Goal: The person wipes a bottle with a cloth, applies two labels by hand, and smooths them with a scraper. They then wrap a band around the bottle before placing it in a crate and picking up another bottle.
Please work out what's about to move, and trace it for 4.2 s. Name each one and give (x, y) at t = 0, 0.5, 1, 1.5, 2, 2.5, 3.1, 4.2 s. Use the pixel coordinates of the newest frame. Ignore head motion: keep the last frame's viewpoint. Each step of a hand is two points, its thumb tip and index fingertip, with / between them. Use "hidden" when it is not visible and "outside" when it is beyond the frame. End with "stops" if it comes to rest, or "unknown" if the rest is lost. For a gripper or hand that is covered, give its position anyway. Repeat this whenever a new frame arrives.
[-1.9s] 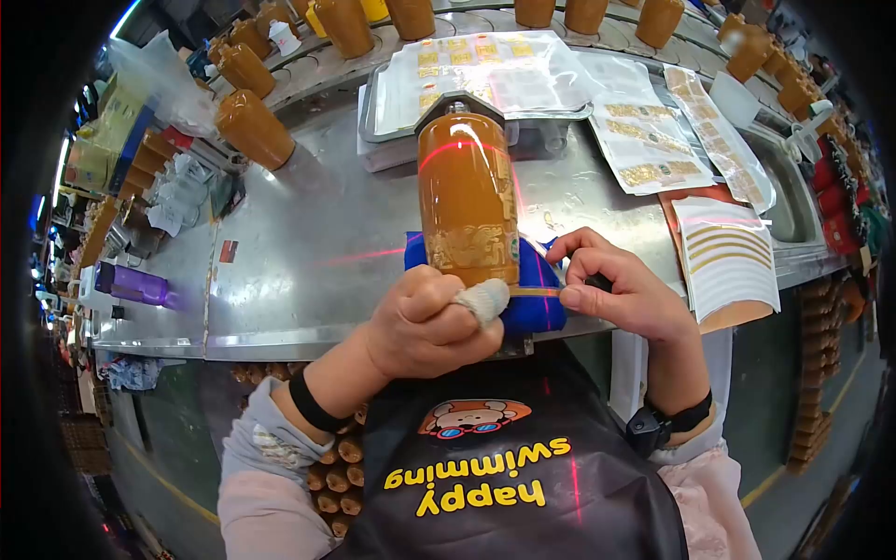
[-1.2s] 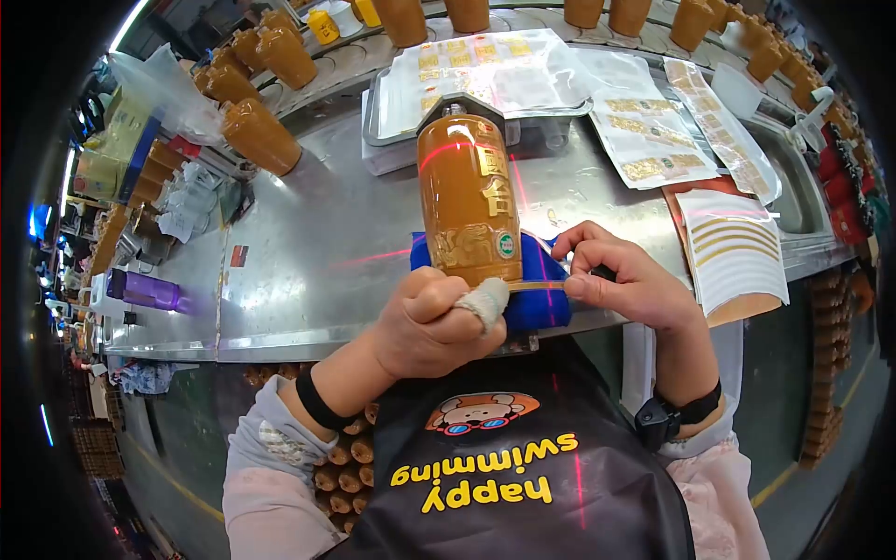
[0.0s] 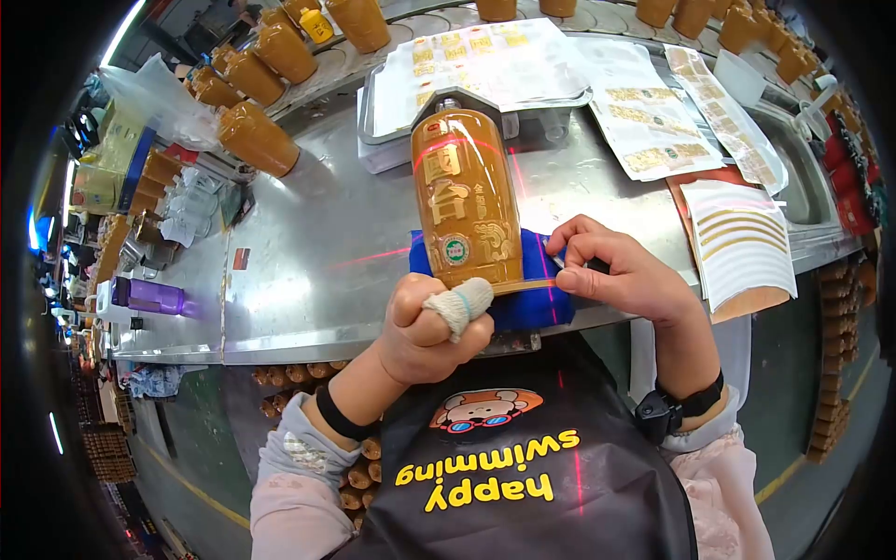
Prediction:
thin gold band strip: (510, 287) (511, 287) (507, 287) (494, 290) (492, 291) (501, 287) (476, 293) (482, 291)
left hand: (467, 319)/(482, 325) (467, 321)/(480, 328) (465, 319)/(474, 328) (477, 302)/(443, 229) (464, 278)/(419, 213) (475, 296)/(429, 215) (473, 304)/(422, 208) (438, 277)/(412, 210)
right hand: (559, 285)/(581, 284) (559, 283)/(572, 285) (550, 280)/(560, 282) (551, 286)/(573, 282) (557, 282)/(579, 280) (570, 261)/(579, 255) (541, 307)/(546, 289) (535, 321)/(551, 300)

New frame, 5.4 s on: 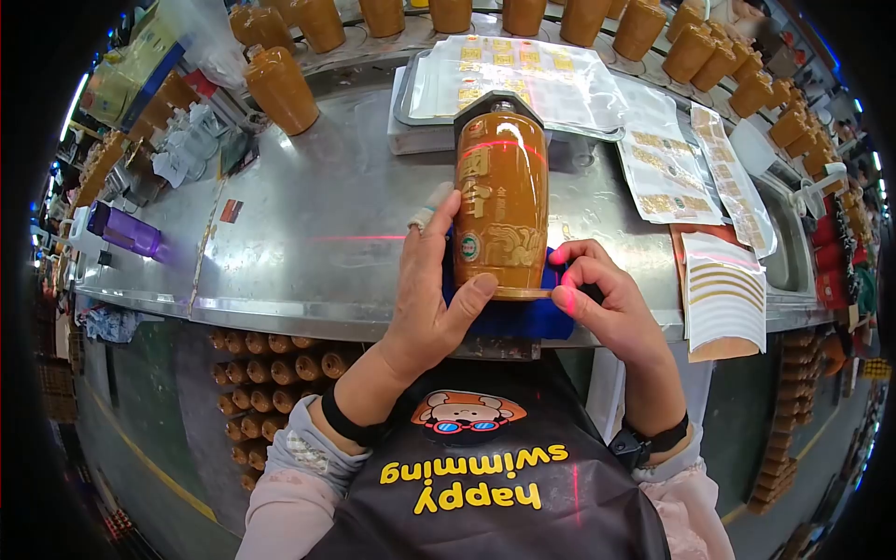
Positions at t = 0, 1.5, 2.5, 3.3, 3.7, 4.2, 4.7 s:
thin gold band strip: (514, 293) (533, 295) (535, 294) (534, 294) (532, 293) (526, 294) (522, 294)
left hand: (494, 280)/(450, 197) (491, 330)/(505, 338) (483, 331)/(506, 331) (483, 317)/(502, 327) (484, 319)/(502, 328) (480, 318)/(499, 328) (476, 320)/(497, 329)

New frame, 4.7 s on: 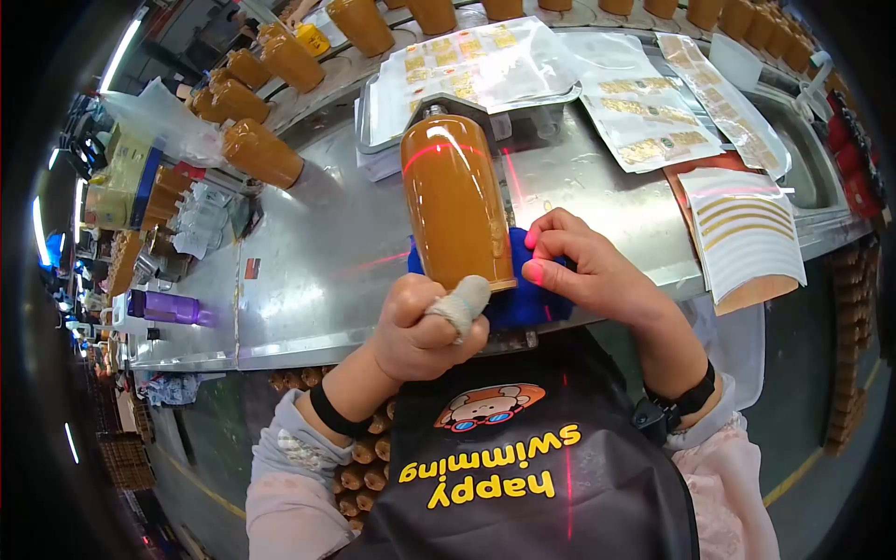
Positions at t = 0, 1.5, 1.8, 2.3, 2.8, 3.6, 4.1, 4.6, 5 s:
amber ceramic bottle with gold labels: (456, 200) (456, 203) (456, 202) (452, 203) (452, 202) (450, 204) (438, 205) stops
thin gold band strip: (500, 286) (495, 288) (492, 288) (477, 291) (483, 289) (499, 286) (460, 294) (463, 292) (468, 292)
green scraper with black grip: (563, 263) (563, 263) (563, 263) (547, 287) (549, 290) (536, 242) hidden hidden hidden
left hand: (463, 320)/(478, 326) (478, 277)/(436, 225) (476, 280)/(431, 222) (447, 279)/(419, 222) (461, 271)/(418, 216) (487, 282)/(483, 273) (427, 281)/(414, 239) (433, 283)/(413, 238) (446, 281)/(407, 232)
right hand: (528, 274)/(545, 274) (506, 303)/(525, 280) (548, 263)/(541, 224) (559, 275)/(535, 241) (554, 283)/(532, 253) (542, 286)/(520, 267) (481, 298)/(491, 289) (492, 299)/(504, 286) (483, 295)/(496, 286)

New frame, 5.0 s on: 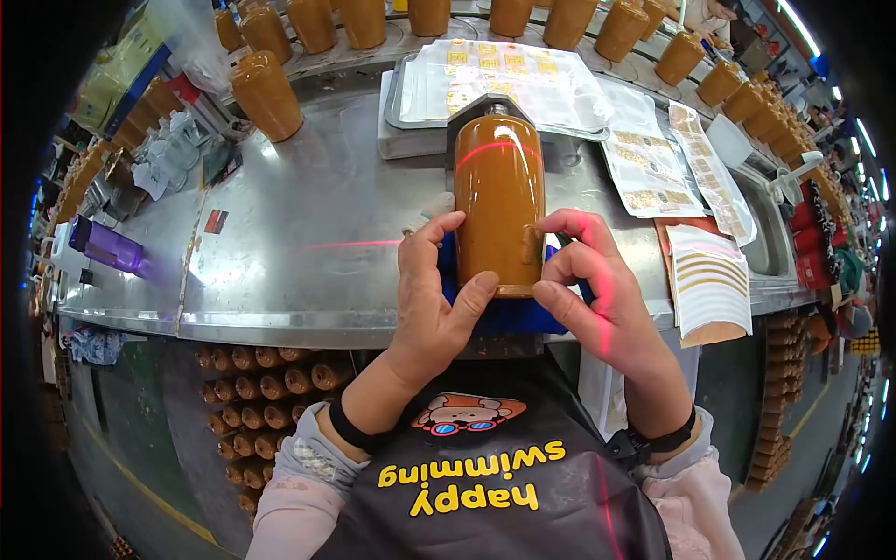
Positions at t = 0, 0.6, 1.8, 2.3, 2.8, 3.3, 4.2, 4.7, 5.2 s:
thin gold band strip: (511, 291) (513, 291) (527, 292) (528, 290) (531, 291) (525, 292) (494, 291) (510, 291) (510, 291)
green scraper with black grip: hidden hidden (594, 289) (584, 300) (582, 302) (582, 299) (590, 290) (670, 203) (648, 191)
left hand: (492, 276)/(455, 218) (495, 277)/(454, 215) (518, 277)/(464, 199) (521, 278)/(461, 199) (525, 280)/(464, 199) (499, 325)/(511, 313) (519, 284)/(490, 211) (567, 378)/(592, 346) (644, 400)/(625, 380)
right hand: (538, 296)/(552, 290) (538, 295)/(554, 289) (598, 278)/(589, 238) (585, 283)/(572, 252) (584, 285)/(571, 256) (585, 284)/(572, 256) (588, 266)/(590, 253) (692, 176)/(679, 157) (654, 174)/(660, 163)

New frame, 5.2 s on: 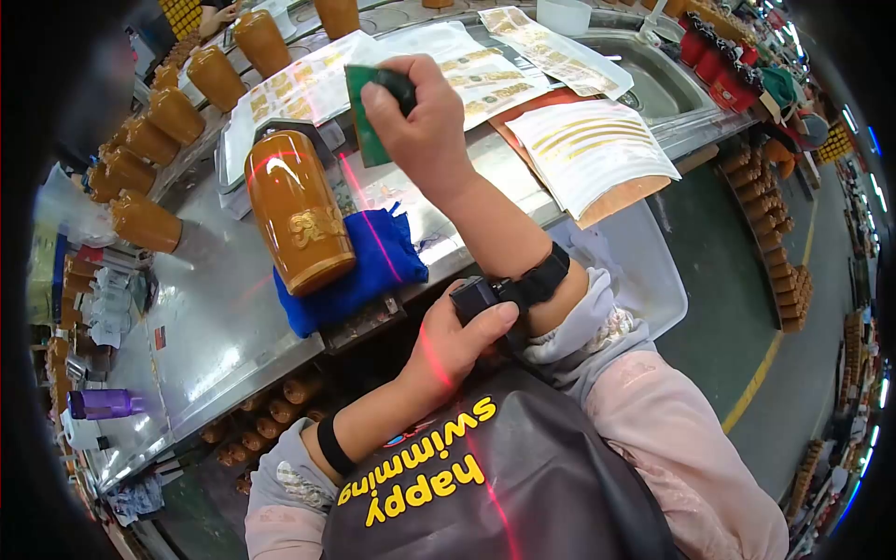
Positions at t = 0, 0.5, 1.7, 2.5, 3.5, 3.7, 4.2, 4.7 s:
green scraper with black grip: (377, 111) (384, 121) hidden hidden (355, 258) stops
left hand: (514, 307)/(504, 295) (501, 310)/(511, 301) (329, 279)/(260, 232) (312, 265)/(257, 220) (326, 282)/(261, 236) (296, 285)/(272, 251) (293, 284)/(304, 270) (293, 284)/(304, 269)
right hand: (369, 94)/(380, 79) (374, 97)/(379, 84) (382, 274)/(319, 256) (384, 252)/(344, 213) (350, 233)/(343, 210) (356, 236)/(347, 213) stops

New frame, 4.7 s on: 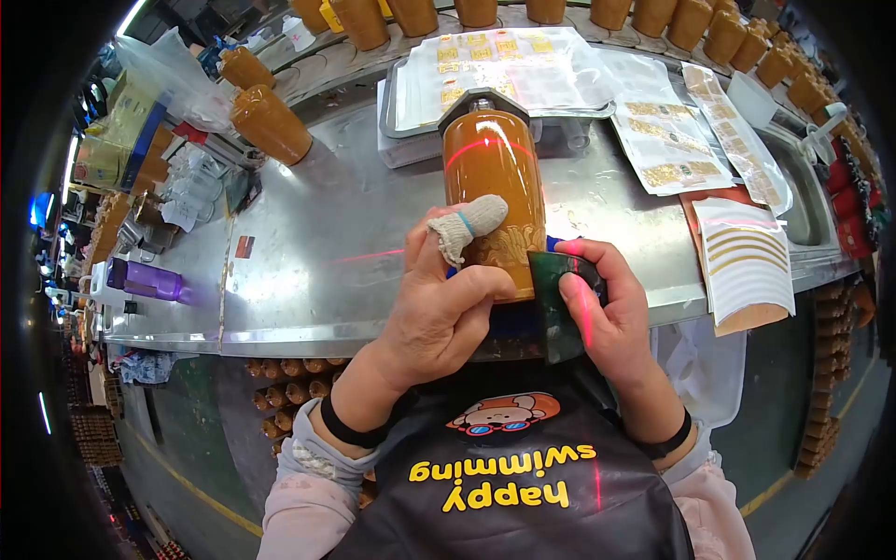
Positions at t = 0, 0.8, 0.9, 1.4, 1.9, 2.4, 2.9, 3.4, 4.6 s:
thin gold band strip: (522, 294) (494, 290) hidden hidden hidden (522, 293) (504, 296) (501, 296) (497, 294)
green scraper with black grip: (560, 300) (549, 320) (546, 320) (551, 323) (550, 323) (564, 320) (565, 289) (558, 292) (558, 295)
left hand: (473, 293)/(502, 289) (491, 292)/(475, 259) (494, 293)/(477, 256) (491, 292)/(476, 250) (496, 290)/(477, 247) (495, 339)/(505, 339) (511, 303)/(476, 227) (510, 300)/(466, 220) (498, 300)/(442, 220)
right hand: (564, 279)/(560, 248) (548, 309)/(541, 276) (544, 309)/(540, 276) (547, 310)/(543, 281) (548, 308)/(544, 279) (566, 302)/(562, 273) (553, 268)/(559, 246) stops

